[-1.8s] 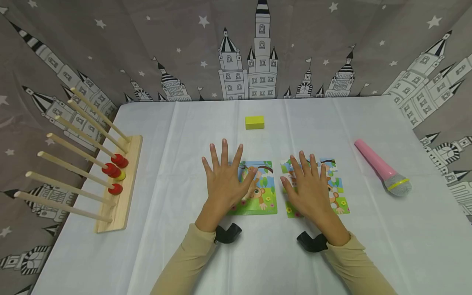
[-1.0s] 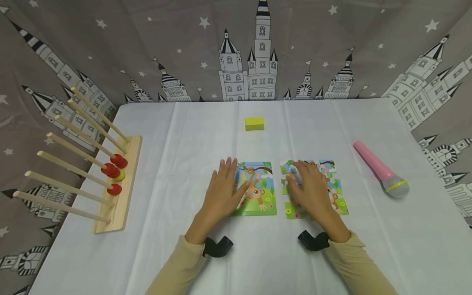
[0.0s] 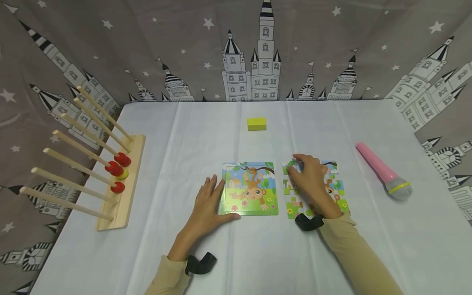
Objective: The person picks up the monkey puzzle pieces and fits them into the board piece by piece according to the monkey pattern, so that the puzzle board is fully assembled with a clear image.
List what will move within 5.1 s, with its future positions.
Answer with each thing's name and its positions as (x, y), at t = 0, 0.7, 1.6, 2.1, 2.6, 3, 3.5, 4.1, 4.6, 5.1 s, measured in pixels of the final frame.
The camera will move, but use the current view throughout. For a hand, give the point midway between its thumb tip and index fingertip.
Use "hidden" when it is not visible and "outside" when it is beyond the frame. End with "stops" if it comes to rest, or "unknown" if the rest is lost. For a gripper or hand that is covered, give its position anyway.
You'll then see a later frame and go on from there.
puzzle corner piece with sky and green leaves: (291, 167) (291, 167) (292, 167) (292, 168) (268, 170) (241, 170) (235, 167) (235, 170) stops
right hand: (281, 161) (279, 166) (274, 168) (274, 168) (250, 171) (225, 171) (219, 168) stops

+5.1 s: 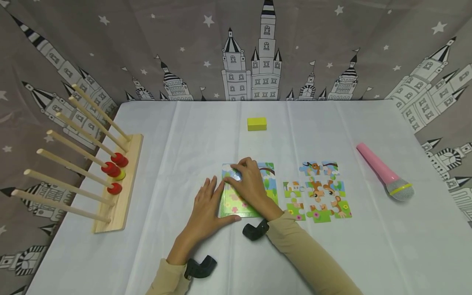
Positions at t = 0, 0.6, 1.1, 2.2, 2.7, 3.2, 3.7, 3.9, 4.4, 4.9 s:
puzzle edge piece with branch and monkey tail: (310, 169) (310, 169) (310, 169) (310, 169) (311, 168) (313, 167) (314, 167) (312, 169) (306, 169) (269, 171)
right hand: (219, 172) (218, 172) (220, 170) (305, 159) (303, 166) (303, 167) (302, 164) (297, 168) (292, 169) (255, 172)

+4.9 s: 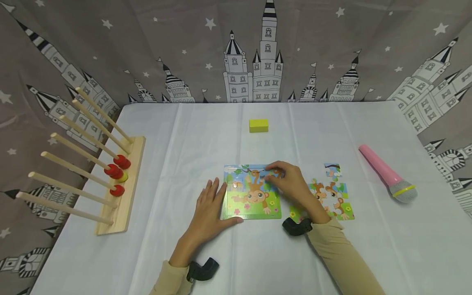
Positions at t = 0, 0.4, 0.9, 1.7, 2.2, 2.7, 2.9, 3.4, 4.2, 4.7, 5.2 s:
puzzle edge piece with branch and monkey tail: (271, 173) (252, 173) stops
right hand: (257, 173) (236, 173) (238, 171) (237, 172) (236, 173) (255, 169) (272, 164) (323, 156) (328, 163) (323, 168) (325, 168)

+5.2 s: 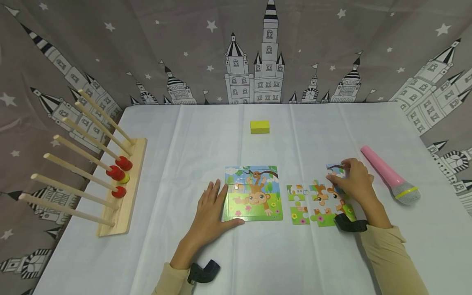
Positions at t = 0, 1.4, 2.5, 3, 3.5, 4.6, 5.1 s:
puzzle corner piece with sky and branch tip: (336, 170) (338, 173) (283, 174) (268, 175) stops
right hand: (327, 169) (321, 171) (268, 173) (253, 174) stops

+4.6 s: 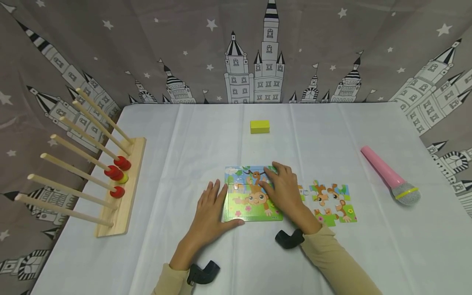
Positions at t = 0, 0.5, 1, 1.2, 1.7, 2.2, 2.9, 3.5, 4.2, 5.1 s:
puzzle edge piece with small house and grass: (303, 192) (303, 192) (303, 192) (303, 192) (303, 192) (303, 192) (298, 193) (299, 193) (298, 194) (285, 191)
right hand: (253, 175) (253, 175) (253, 175) (258, 176) (280, 185) (286, 191) (287, 192) (287, 190) (282, 193) (269, 190)

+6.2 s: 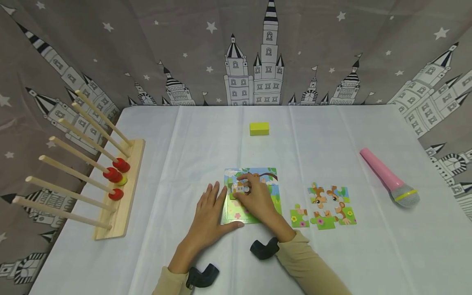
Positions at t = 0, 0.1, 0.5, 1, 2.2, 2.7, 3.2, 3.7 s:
right hand: (226, 186) (226, 187) (226, 190) (226, 191) (234, 190) (281, 186) (315, 185) (310, 188)

